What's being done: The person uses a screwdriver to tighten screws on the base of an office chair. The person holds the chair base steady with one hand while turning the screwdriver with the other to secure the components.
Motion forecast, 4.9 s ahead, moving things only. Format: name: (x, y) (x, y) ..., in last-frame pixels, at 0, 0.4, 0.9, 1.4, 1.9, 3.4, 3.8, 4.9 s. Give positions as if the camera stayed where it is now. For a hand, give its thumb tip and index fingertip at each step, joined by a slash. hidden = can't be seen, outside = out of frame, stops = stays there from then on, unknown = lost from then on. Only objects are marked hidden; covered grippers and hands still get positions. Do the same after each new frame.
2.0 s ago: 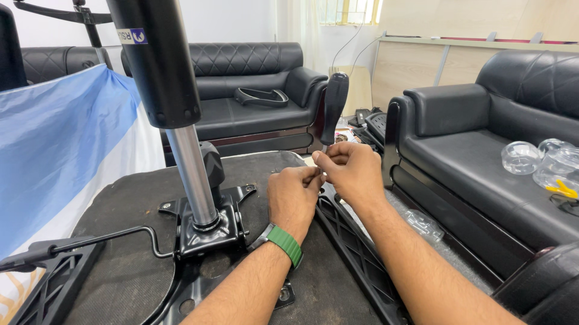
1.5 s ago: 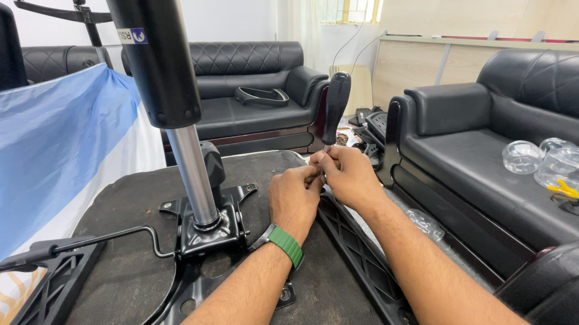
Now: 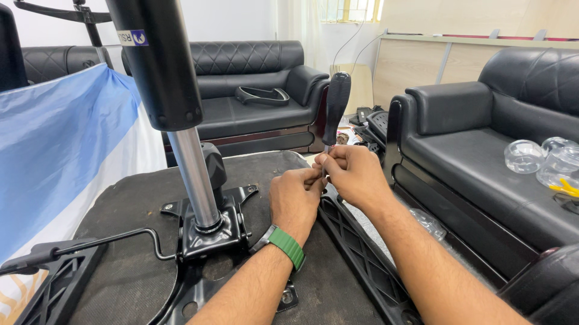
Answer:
right hand: (321, 157)/(325, 168) (321, 156)/(323, 167) (319, 157)/(324, 160) (319, 160)/(325, 168) (319, 155)/(324, 165) (318, 157)/(322, 160) (319, 155)/(318, 161) (318, 153)/(322, 155)

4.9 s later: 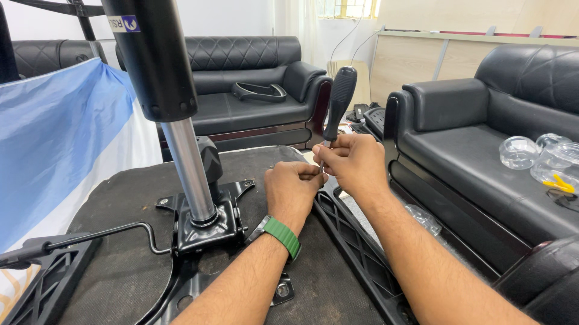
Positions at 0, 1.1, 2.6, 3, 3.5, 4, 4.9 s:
black-handled screwdriver: (332, 125) (327, 122) (337, 125) (341, 125) (344, 125) (318, 123) (324, 121)
left hand: (326, 175)/(320, 169) (321, 167)/(319, 165) (326, 174)/(321, 172) (318, 184)/(317, 176) (316, 182)/(318, 176) (316, 159)/(317, 151) (321, 163)/(320, 159)
right hand: (316, 148)/(321, 150) (319, 151)/(322, 147) (317, 145)/(330, 148) (327, 140)/(334, 120) (331, 119)/(332, 125) (312, 132)/(325, 102) (320, 131)/(317, 124)

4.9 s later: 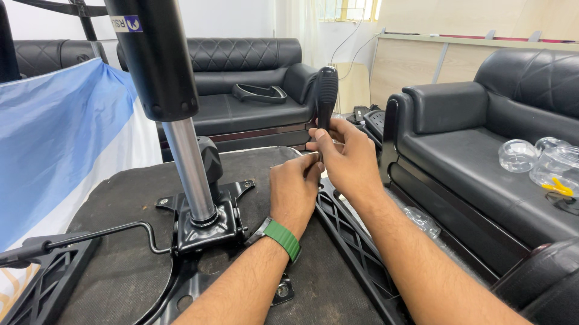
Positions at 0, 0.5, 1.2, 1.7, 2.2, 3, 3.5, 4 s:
right hand: (320, 131)/(318, 125) (315, 139)/(327, 138) (313, 138)/(324, 127) (315, 137)/(328, 131) (320, 131)/(323, 121) (315, 134)/(329, 122) (313, 138)/(318, 131) (306, 147)/(322, 136)

